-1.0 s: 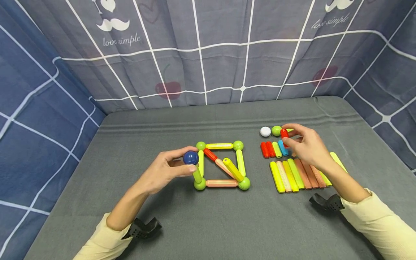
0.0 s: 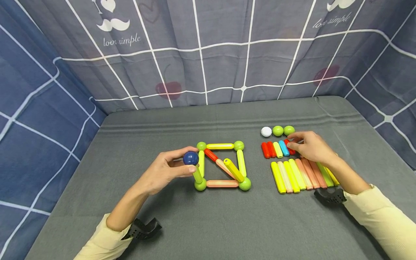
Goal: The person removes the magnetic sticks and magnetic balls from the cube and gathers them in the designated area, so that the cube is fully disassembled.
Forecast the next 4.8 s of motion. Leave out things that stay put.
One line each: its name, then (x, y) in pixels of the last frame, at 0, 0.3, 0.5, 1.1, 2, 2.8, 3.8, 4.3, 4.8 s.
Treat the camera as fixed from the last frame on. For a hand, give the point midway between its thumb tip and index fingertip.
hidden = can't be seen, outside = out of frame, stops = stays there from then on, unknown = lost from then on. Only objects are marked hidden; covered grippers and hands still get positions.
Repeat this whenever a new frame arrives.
long bright yellow magnetic stick: (234, 170) (234, 170) (234, 170) (231, 169) (234, 169) (273, 154) (349, 161) (349, 166) (347, 165)
right hand: (287, 142) (281, 142) (262, 154) (229, 176) (231, 175) (268, 156) (352, 154) (351, 161) (326, 152)

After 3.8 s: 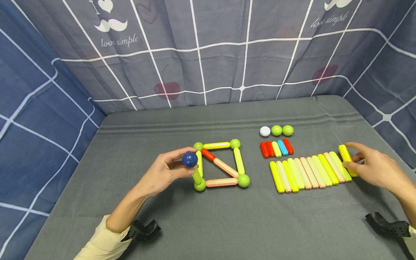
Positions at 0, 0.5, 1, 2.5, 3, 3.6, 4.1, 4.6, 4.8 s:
dark blue magnetic ball: (189, 159) (191, 159) (192, 159) (194, 161) (194, 162) (225, 135) (251, 130) stops
left hand: (194, 163) (193, 169) (196, 173) (198, 175) (196, 178) (195, 178) (196, 177) stops
right hand: (350, 154) (350, 161) (324, 151) (190, 164) (192, 165) (223, 137) (250, 129) (251, 129) (240, 129)

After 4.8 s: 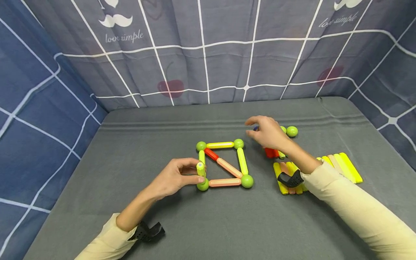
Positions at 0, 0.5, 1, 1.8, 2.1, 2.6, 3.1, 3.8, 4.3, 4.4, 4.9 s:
long pale yellow magnetic stick: (202, 172) (203, 172) (208, 175) (222, 177) (225, 176) (260, 165) (307, 161) (361, 160) (359, 166) stops
right hand: (245, 129) (202, 170) (205, 176) (227, 177) (232, 176) (264, 161) (310, 149) (364, 141) (357, 151) stops

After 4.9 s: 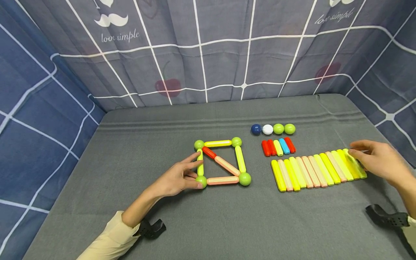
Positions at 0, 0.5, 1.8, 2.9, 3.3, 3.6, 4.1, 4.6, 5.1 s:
green magnetic ball: (244, 178) (244, 178) (244, 180) (245, 132) (244, 135) stops
long pale yellow magnetic stick: (240, 159) (240, 159) (240, 159) (240, 159) (240, 159) (226, 161) (229, 164) (257, 171) (268, 177)
frame of yellow sticks and green balls: (200, 156) (200, 156) (199, 157) (192, 155) stops
right hand: (354, 148) (308, 154) (239, 185) (242, 130) (228, 150) (226, 154) (229, 156) (257, 164) (266, 168)

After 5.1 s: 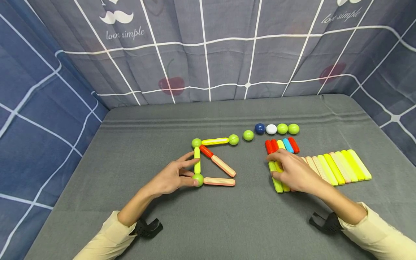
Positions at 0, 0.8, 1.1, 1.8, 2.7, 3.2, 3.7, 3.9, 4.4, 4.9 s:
long peach magnetic stick: (219, 181) (219, 181) (219, 181) (222, 185) (223, 186) (253, 184) (269, 174) (269, 177) (270, 181) (271, 185)
right hand: (270, 168) (227, 190) (221, 186) (224, 189) (222, 189) (248, 181) (263, 169) (263, 171) (240, 170) (220, 168)

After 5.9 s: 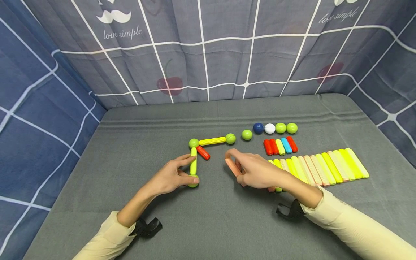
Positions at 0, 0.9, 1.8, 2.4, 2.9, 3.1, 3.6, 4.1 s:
long peach magnetic stick: (234, 170) (261, 176) (256, 168) stops
short red magnetic stick: (203, 152) (203, 152) (203, 152) (204, 155) (203, 154) (202, 155) (207, 156) (246, 151)
right hand: (232, 170) (257, 171) (251, 165) (205, 156) (201, 158) (201, 159) (204, 156) (244, 150)

